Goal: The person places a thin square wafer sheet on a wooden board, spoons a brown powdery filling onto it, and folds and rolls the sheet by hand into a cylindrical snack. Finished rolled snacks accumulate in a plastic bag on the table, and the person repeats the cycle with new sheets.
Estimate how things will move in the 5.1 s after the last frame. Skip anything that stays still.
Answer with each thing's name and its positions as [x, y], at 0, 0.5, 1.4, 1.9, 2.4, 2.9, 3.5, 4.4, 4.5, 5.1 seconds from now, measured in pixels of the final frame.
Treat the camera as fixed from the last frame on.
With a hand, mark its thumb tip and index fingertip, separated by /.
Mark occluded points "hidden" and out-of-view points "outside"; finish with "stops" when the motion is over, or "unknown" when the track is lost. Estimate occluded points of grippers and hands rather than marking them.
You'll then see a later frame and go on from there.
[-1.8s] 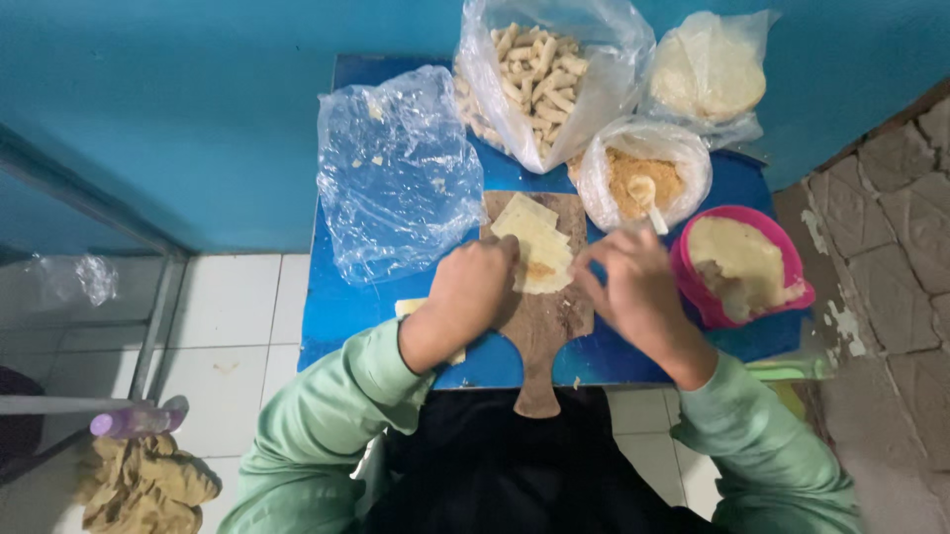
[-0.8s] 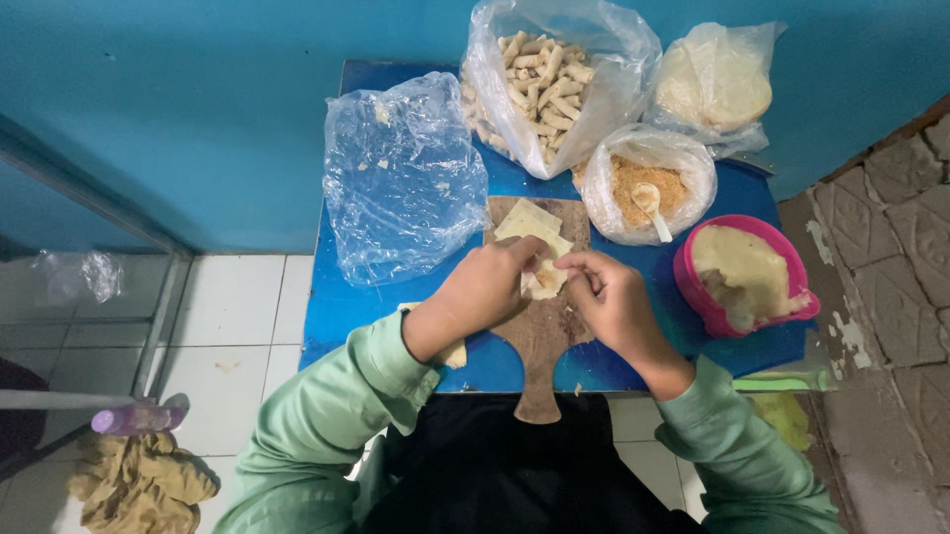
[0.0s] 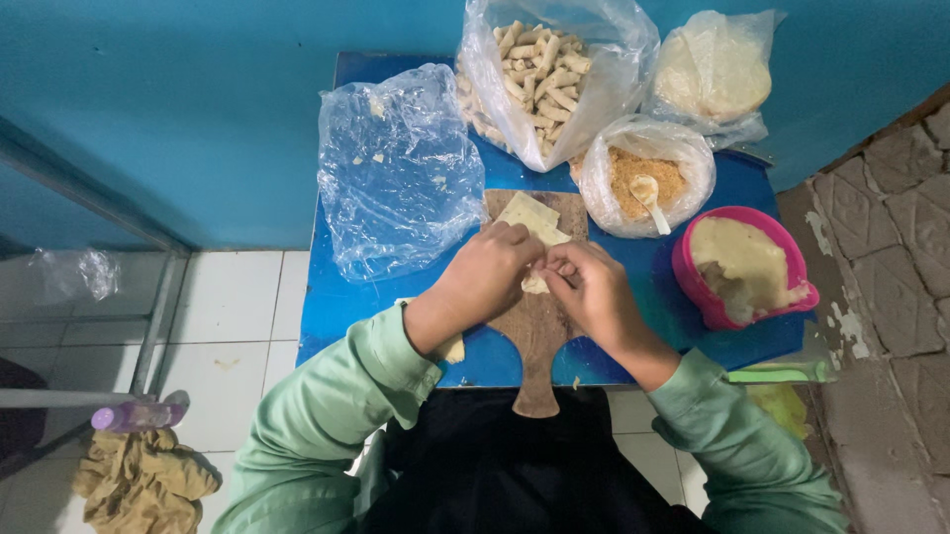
thin pale wafer sheet: [539, 257] [468, 265] [468, 269] [473, 271] [477, 261] [574, 242] [570, 243] [541, 245] [543, 243] [579, 244]
left hand: [522, 273]/[534, 263] [457, 301]/[463, 278] [457, 276]/[452, 276] [462, 266]/[459, 270] [473, 279]/[469, 256] [557, 266]/[553, 245] [561, 250]/[550, 249] [528, 263]/[526, 257] [532, 263]/[529, 255] [572, 257]/[564, 255]
right hand: [544, 274]/[548, 259] [484, 281]/[481, 276] [459, 288]/[474, 280] [462, 301]/[483, 279] [482, 280]/[485, 274] [577, 266]/[580, 259] [572, 259]/[591, 241] [547, 256]/[558, 243] [550, 256]/[558, 246] [588, 254]/[588, 252]

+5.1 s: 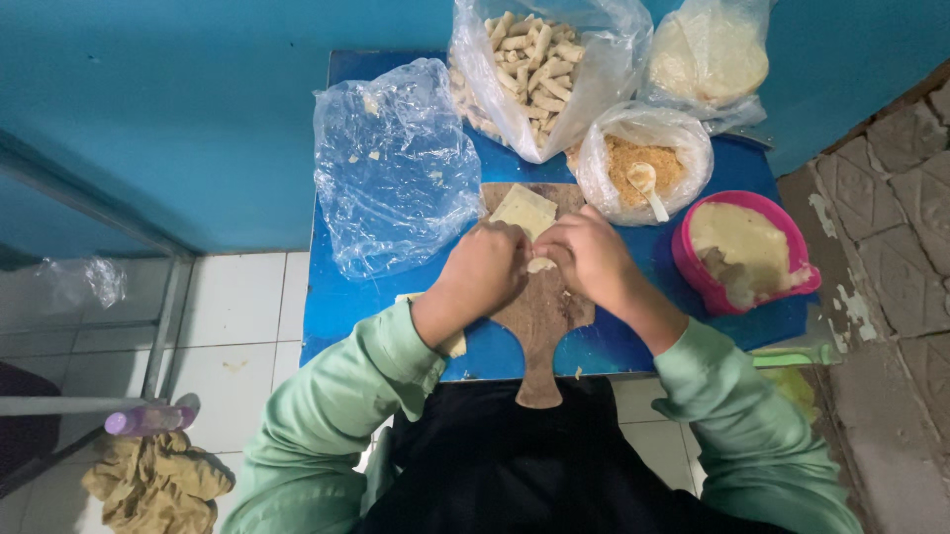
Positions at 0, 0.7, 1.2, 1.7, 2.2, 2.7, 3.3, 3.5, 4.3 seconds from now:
white plastic spoon: [649, 188] [649, 188] [649, 188] [649, 188] [649, 188] [653, 186] [676, 172] [675, 184] [574, 283]
thin pale wafer sheet: [533, 243] [581, 240] [582, 233] [545, 227] [539, 243] hidden hidden hidden hidden
thin pale wafer sheet: hidden hidden [547, 260] [547, 260] [547, 260] [534, 260] [573, 261] [577, 274] [510, 308]
left hand: [527, 256]/[521, 254] [567, 251]/[563, 248] [566, 245]/[562, 238] [530, 249]/[515, 219] [500, 273]/[479, 247] [496, 261]/[494, 233] [565, 228]/[585, 202] [558, 247]/[566, 220] [457, 309]/[460, 281]
right hand: [542, 253]/[542, 251] [594, 244]/[591, 246] [596, 241]/[594, 236] [578, 245]/[550, 226] [551, 227]/[542, 219] [629, 239]/[641, 205] [700, 158]/[695, 153] [711, 159]/[697, 158] [616, 284]/[600, 277]

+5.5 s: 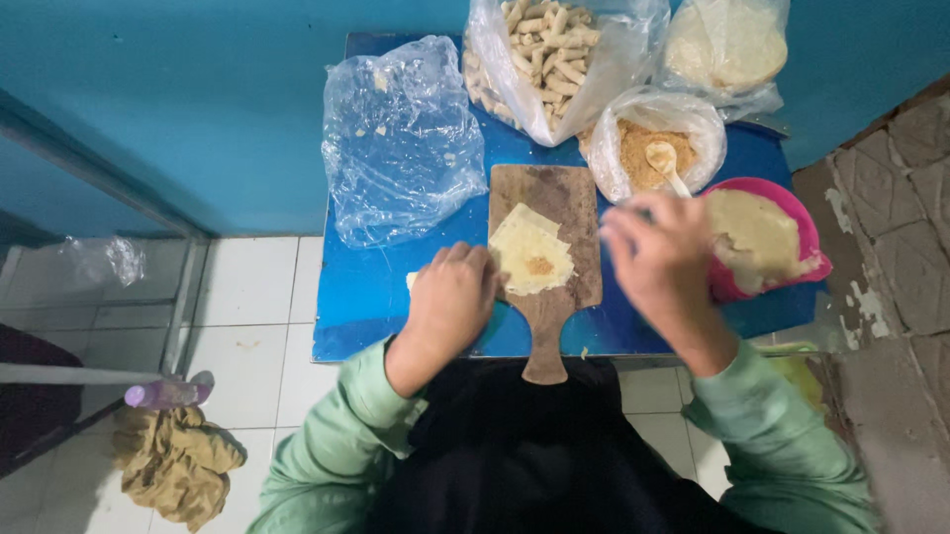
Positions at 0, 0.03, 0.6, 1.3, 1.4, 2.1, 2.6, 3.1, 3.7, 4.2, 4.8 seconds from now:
thin pale wafer sheet: [531, 257] [531, 257] [536, 259] [545, 263] [546, 264] [541, 266] [542, 262] [541, 259] [540, 255] [540, 247] [529, 229]
left hand: [499, 272]/[485, 270] [499, 276]/[485, 273] [520, 276]/[507, 271] [527, 285]/[538, 263] [529, 287]/[537, 270] [537, 280]/[531, 274] [532, 284]/[533, 276] [526, 268]/[525, 265] [525, 265]/[523, 263] [525, 262]/[525, 259] [514, 269]/[501, 249]
right hand: [606, 232]/[610, 221] [594, 243]/[600, 235] [558, 274]/[565, 266] [561, 276]/[555, 268] [562, 280]/[552, 267] [558, 285]/[558, 276] [556, 274]/[551, 266] [550, 270]/[555, 262] [554, 257]/[554, 251] [552, 253]/[549, 247] [544, 234]/[528, 215]

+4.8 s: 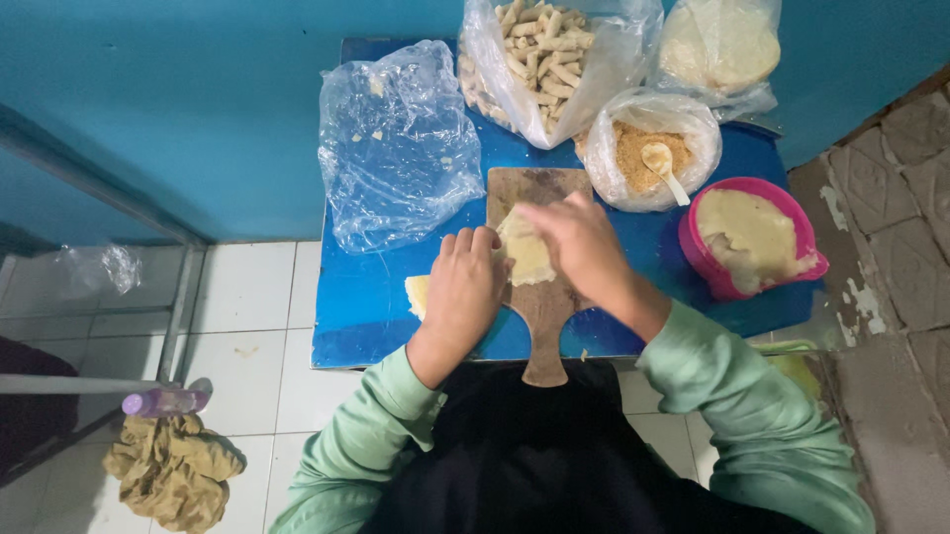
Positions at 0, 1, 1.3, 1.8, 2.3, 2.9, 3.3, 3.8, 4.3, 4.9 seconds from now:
white plastic spoon: [665, 169] [664, 167] [676, 148] [667, 144] [674, 173] [564, 269] [675, 170] [642, 176] stops
thin pale wafer sheet: [528, 258] [549, 253] [603, 252] [556, 266] [547, 263] stops
left hand: [509, 264]/[495, 244] [535, 238]/[520, 230] [577, 245]/[572, 209] [526, 262]/[518, 238] [517, 275]/[501, 262] [516, 280]/[503, 268] [520, 279]/[513, 263] [527, 268]/[534, 242] [527, 286]/[548, 252] [523, 291]/[532, 277]
right hand: [538, 229]/[522, 210] [677, 203]/[679, 181] [680, 166]/[690, 143] [690, 134]/[681, 127] [722, 175]/[712, 166] [612, 284]/[593, 270] [703, 195]/[695, 186] [577, 281]/[594, 278] [565, 285]/[567, 276] [553, 296]/[551, 278]

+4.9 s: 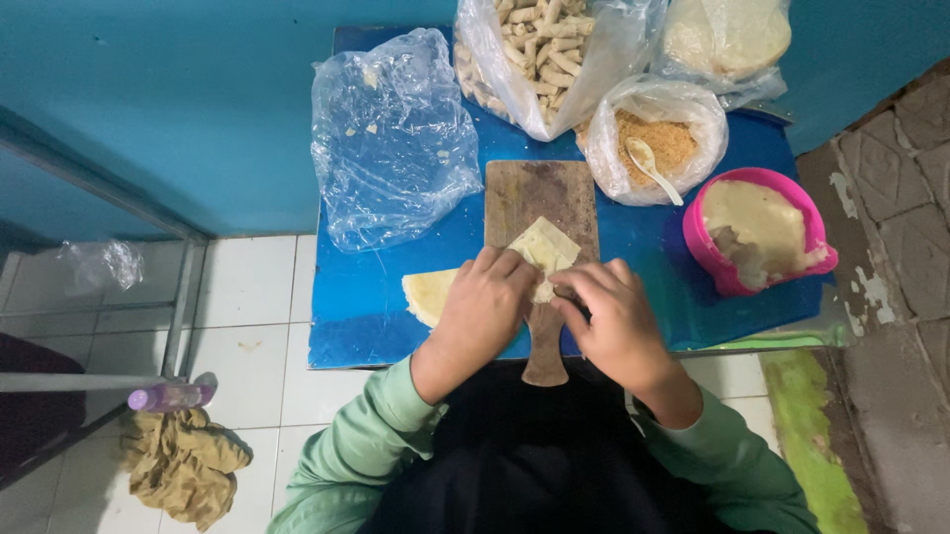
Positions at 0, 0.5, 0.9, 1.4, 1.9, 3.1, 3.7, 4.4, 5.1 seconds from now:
thin pale wafer sheet: [546, 268] [544, 270] [538, 262] [535, 259] [538, 257] [528, 233] [540, 254] [544, 29] hidden
left hand: [525, 293]/[534, 278] [531, 290]/[531, 279] [520, 274]/[523, 268] [520, 263]/[522, 263] [520, 262]/[524, 261] [514, 261]/[519, 222] [534, 264]/[540, 245] [550, 86]/[547, 32] [506, 265]/[493, 253]
right hand: [556, 298]/[554, 279] [550, 287]/[557, 282] [547, 279]/[553, 271] [544, 269]/[547, 266] [548, 268]/[548, 262] [548, 240]/[535, 216] [571, 250]/[569, 236] [661, 191]/[666, 168] [692, 156]/[681, 149]

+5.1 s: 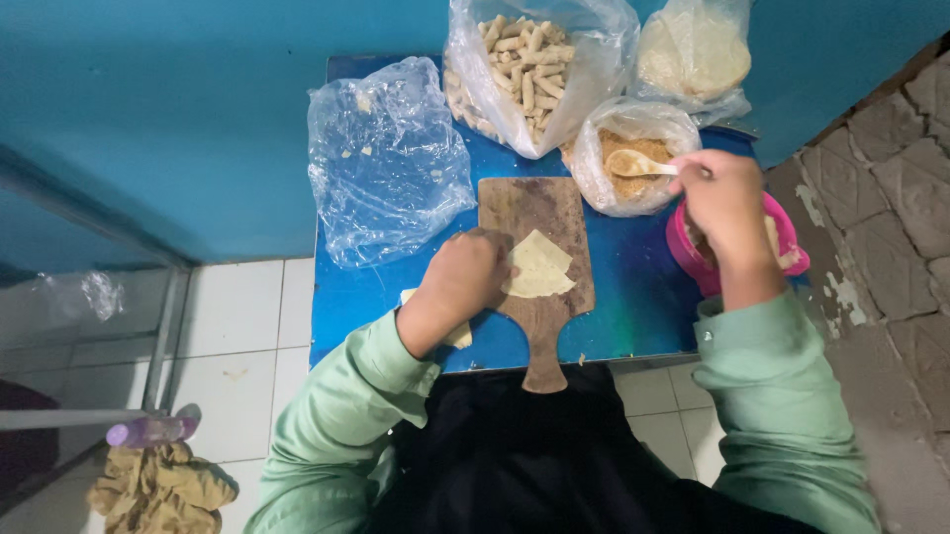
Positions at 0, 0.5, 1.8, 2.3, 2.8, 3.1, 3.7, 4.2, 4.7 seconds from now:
white plastic spoon: [647, 166] [587, 249] [566, 271] [594, 254] [662, 181] stops
thin pale wafer sheet: [537, 267] [534, 268] [538, 267] [539, 268] [541, 265] [541, 264] [534, 258] [532, 215] [524, 163]
left hand: [515, 270]/[502, 260] [507, 265]/[505, 254] [511, 265]/[513, 243] [516, 264]/[518, 242] [527, 257]/[532, 240] [524, 270]/[533, 247] [523, 271]/[525, 266] [526, 253]/[524, 245] [516, 231]/[519, 211]
right hand: [683, 162]/[673, 157] [632, 251]/[619, 248] [605, 277]/[595, 265] [639, 257]/[626, 253] [645, 218]/[654, 197] [553, 286]/[565, 278] [547, 285]/[548, 271] [541, 260]/[548, 255] [530, 225]/[530, 213]

